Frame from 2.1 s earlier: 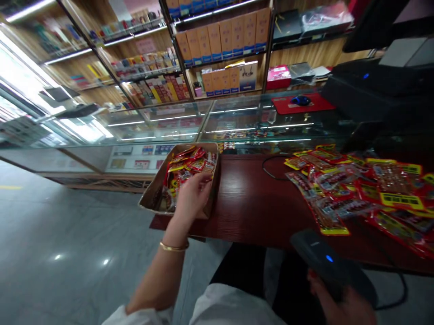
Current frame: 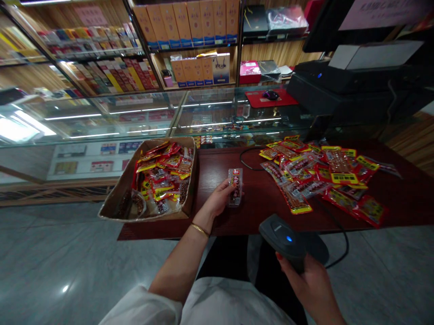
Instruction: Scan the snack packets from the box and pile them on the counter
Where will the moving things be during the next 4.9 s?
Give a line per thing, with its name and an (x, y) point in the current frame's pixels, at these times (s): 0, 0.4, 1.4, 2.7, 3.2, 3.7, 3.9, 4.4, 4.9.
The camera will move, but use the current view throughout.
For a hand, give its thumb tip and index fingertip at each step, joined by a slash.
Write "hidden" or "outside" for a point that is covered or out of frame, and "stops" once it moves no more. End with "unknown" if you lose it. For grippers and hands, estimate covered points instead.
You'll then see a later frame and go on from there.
black barcode scanner: (283, 239) (275, 244) (297, 244) hidden hidden (284, 241) (285, 242) (277, 245) (274, 244)
small clear snack packet: (235, 187) (241, 191) (305, 165) hidden hidden hidden hidden hidden hidden
long clear snack packet: hidden hidden hidden hidden hidden (149, 178) (225, 193) (239, 197) (238, 197)
left hand: (238, 185)/(238, 182) (245, 190)/(248, 187) (311, 171)/(313, 169) (169, 179)/(159, 165) (162, 205)/(158, 202) (153, 195)/(155, 181) (220, 204)/(224, 192) (234, 202)/(238, 193) (235, 201)/(239, 195)
right hand: (279, 254)/(278, 250) (277, 260)/(272, 248) (297, 260)/(291, 248) unknown

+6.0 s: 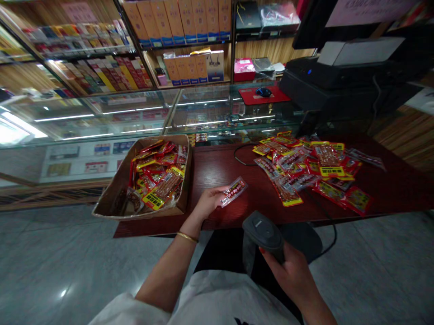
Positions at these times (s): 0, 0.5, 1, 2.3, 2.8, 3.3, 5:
black barcode scanner: (264, 235) (280, 233) (292, 235) (277, 232) (276, 233) (274, 234) (281, 233)
long clear snack packet: (233, 191) (276, 179) (369, 171) hidden (399, 191) stops
narrow yellow-ended snack packet: hidden hidden hidden (178, 168) (230, 199) (225, 200) (376, 186)
left hand: (228, 195)/(232, 187) (270, 185)/(270, 177) (373, 174)/(375, 165) (173, 185)/(176, 174) (232, 208)/(236, 194) (226, 206)/(226, 188) (265, 174)/(268, 161)
right hand: (264, 249)/(261, 237) (280, 246)/(275, 238) (291, 249)/(284, 236) (271, 249)/(273, 248) (273, 250)/(272, 244) (272, 249)/(269, 242) (282, 247)/(278, 241)

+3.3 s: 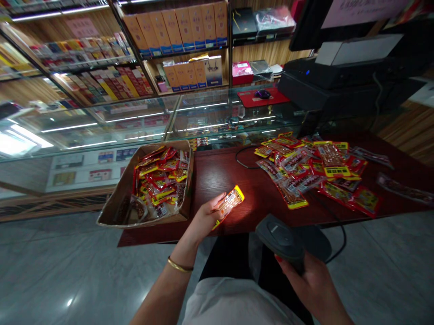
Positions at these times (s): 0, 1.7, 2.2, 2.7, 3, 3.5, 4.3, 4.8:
black barcode scanner: (280, 239) (287, 238) (280, 237) (274, 236) (280, 237) (290, 237) stops
narrow yellow-ended snack packet: (229, 205) (383, 185) stops
long orange snack packet: hidden hidden hidden (162, 169) (174, 186) (166, 185) (159, 203) (154, 215)
small red-edged snack packet: hidden hidden hidden hidden hidden hidden (169, 195) (237, 191)
left hand: (229, 212)/(229, 192) (267, 178)/(269, 164) (156, 166)/(153, 155) (152, 186)/(159, 169) (165, 205)/(175, 187) (152, 199)/(154, 195) (173, 202)/(165, 188) (234, 194)/(233, 194)
right hand: (279, 255)/(276, 248) (289, 253)/(284, 246) unknown

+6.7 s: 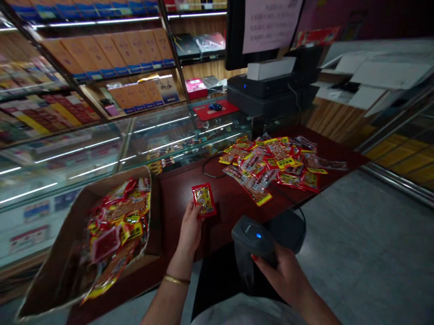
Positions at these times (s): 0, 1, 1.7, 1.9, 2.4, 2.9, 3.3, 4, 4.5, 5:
black barcode scanner: (254, 238) hidden (269, 235) (267, 239) (254, 228) (264, 220) (266, 220) (253, 229) (255, 228) (269, 225)
square red-edged snack packet: (106, 244) hidden (62, 234) (161, 226) (209, 210) (196, 201) (205, 210) (203, 204) (203, 203) (256, 164)
left hand: (204, 203)/(201, 197) (135, 223)/(136, 212) (64, 248)/(72, 246) (145, 228)/(150, 218) (212, 212)/(203, 194) (197, 205)/(197, 200) (199, 212)/(192, 208) (199, 199)/(199, 191) (199, 199)/(198, 191) (256, 158)/(255, 155)

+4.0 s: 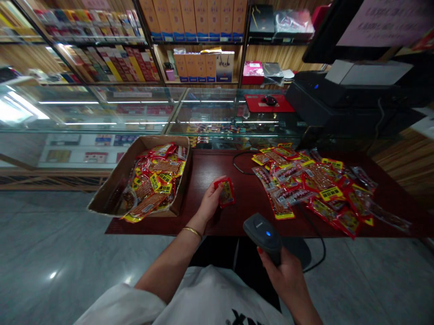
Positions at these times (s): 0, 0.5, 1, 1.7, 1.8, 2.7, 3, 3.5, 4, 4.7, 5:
black barcode scanner: (264, 235) (266, 234) (282, 238) (271, 231) (268, 232) (269, 235) (261, 243) (255, 245) (268, 244) (264, 241) (254, 238)
square red-edged snack packet: (224, 190) (225, 189) (291, 176) hidden hidden hidden hidden hidden hidden hidden hidden
yellow-labelled snack packet: hidden hidden hidden hidden hidden (223, 198) (221, 197) (221, 201) (270, 185) hidden hidden
left hand: (224, 185)/(224, 177) (224, 184)/(223, 177) (296, 170)/(295, 167) (149, 189)/(148, 176) (146, 195)/(145, 179) (224, 199)/(224, 189) (224, 195)/(226, 190) (228, 199)/(229, 195) (269, 185)/(277, 181) (198, 188)/(202, 178) (156, 203)/(146, 202)
right hand: (261, 249)/(260, 243) (262, 247)/(262, 241) (279, 252)/(275, 242) (266, 249)/(266, 246) (263, 249)/(263, 246) (264, 250)/(264, 245) (260, 260)/(258, 251) (257, 261)/(252, 249) (268, 257)/(264, 248) (260, 257)/(261, 248) (251, 254)/(251, 243)

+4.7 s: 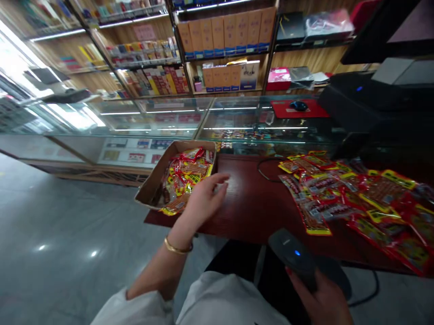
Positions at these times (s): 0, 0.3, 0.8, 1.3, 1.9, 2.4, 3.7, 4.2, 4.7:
black barcode scanner: (293, 254) (282, 248) (296, 250) (285, 255) (287, 256) (301, 255) (311, 262) (309, 263) (304, 246)
yellow-labelled snack packet: hidden (185, 196) (232, 190) (253, 204) (251, 204) (267, 199) (383, 177) stops
left hand: (228, 188)/(232, 179) (187, 200)/(178, 198) (231, 192)/(231, 183) (250, 206)/(255, 198) (248, 206)/(255, 199) (267, 199)/(270, 193) (416, 226)/(415, 209) (370, 227)/(379, 206) (186, 186)/(184, 174)
right hand: (289, 270)/(289, 261) (280, 264)/(278, 253) (292, 264)/(289, 255) (286, 270)/(281, 257) (288, 271)/(282, 256) (299, 269)/(294, 258) (310, 278)/(306, 264) (306, 279)/(301, 267) (297, 262)/(296, 258)

